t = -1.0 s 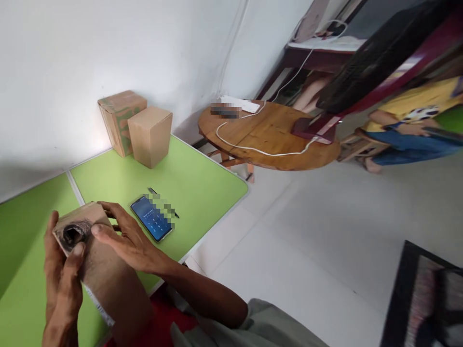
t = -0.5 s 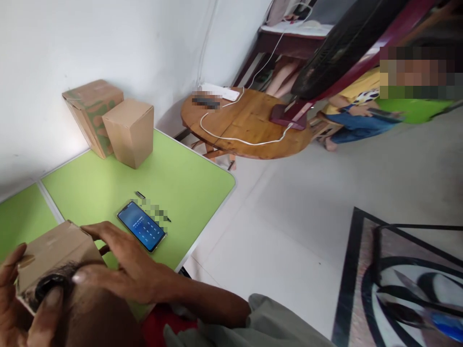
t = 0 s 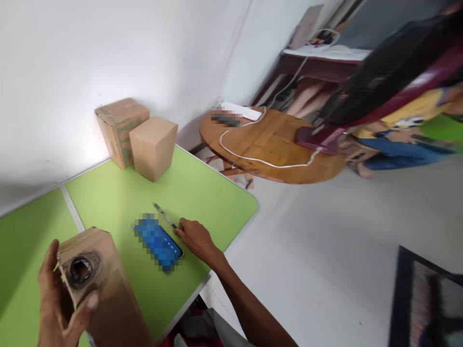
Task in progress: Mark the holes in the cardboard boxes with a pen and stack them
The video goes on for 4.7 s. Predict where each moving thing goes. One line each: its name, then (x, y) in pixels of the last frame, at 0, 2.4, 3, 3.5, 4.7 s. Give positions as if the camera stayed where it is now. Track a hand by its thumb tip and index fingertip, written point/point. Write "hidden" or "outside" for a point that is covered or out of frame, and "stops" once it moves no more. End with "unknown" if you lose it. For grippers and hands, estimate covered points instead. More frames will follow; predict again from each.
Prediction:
long brown cardboard box with white tape: (105, 294) (125, 301) (135, 279) hidden (100, 325)
smartphone: (158, 243) (152, 241) (148, 242) (153, 256) (71, 326)
left hand: (96, 277)/(55, 244) (72, 296)/(47, 294) (158, 260)/(104, 247) unknown
right hand: (178, 229)/(180, 234) (156, 264)/(165, 241) (159, 258)/(158, 241) (151, 260)/(157, 249) (104, 328)/(94, 288)

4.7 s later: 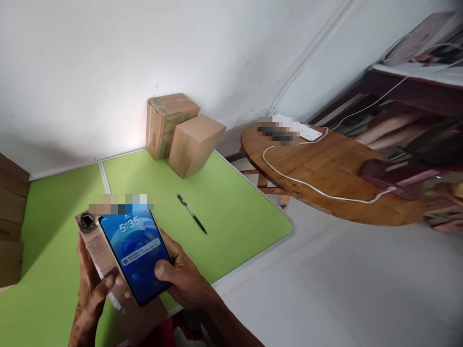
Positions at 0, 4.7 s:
plain brown cardboard box: (195, 146) (176, 143)
smartphone: (137, 253) (170, 226)
right hand: (152, 268)/(133, 242) (245, 165)/(205, 151)

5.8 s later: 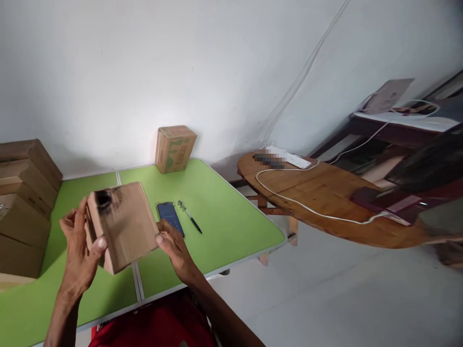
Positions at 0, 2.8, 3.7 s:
plain brown cardboard box: (123, 227) (153, 231) hidden
black and clear pen: (190, 218) (187, 218) (208, 195)
left hand: (98, 237)/(89, 202) (144, 225)/(132, 199) unknown
right hand: (154, 235)/(154, 245) (158, 213)/(154, 209) (179, 182)/(175, 188)

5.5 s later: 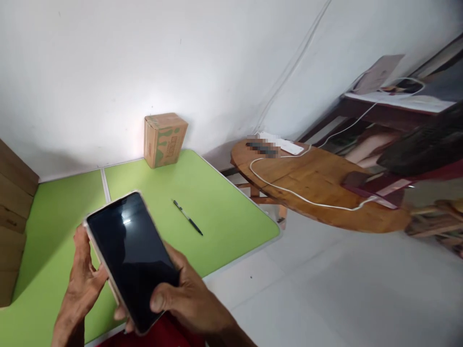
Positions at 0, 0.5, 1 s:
smartphone: (134, 260) (122, 271) (154, 259)
right hand: (141, 307)/(128, 250) outside/(112, 267) (168, 305)/(144, 250)

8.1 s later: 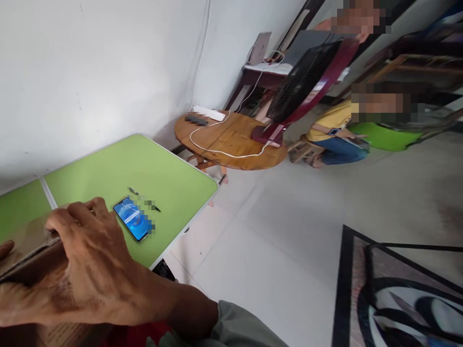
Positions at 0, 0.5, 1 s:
cardboard box with green print: (43, 284) (52, 283) (61, 281)
black and clear pen: (145, 200) (146, 193) (148, 183)
right hand: outside/(36, 237) (125, 194)/(130, 190) (130, 193)/(135, 200)

